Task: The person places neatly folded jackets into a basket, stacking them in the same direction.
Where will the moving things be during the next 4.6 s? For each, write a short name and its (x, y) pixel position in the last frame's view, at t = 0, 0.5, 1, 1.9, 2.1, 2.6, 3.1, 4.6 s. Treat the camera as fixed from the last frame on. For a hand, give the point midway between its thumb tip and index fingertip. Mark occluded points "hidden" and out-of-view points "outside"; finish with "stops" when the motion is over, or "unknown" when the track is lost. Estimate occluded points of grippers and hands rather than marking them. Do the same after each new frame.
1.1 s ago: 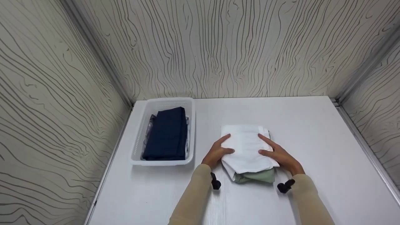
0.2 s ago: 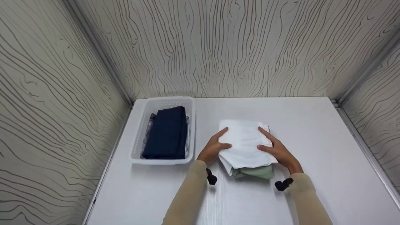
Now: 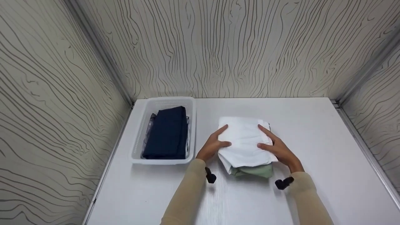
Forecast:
stack of folded white and green jackets: (246, 146) (243, 139) (235, 129) (214, 124) (208, 124) (194, 124) (183, 125) (166, 129)
left hand: (234, 139) (232, 132) (223, 123) (202, 118) (196, 118) (183, 119) (172, 119) (154, 126)
right hand: (263, 140) (261, 134) (254, 124) (233, 117) (226, 117) (212, 117) (200, 118) (185, 125)

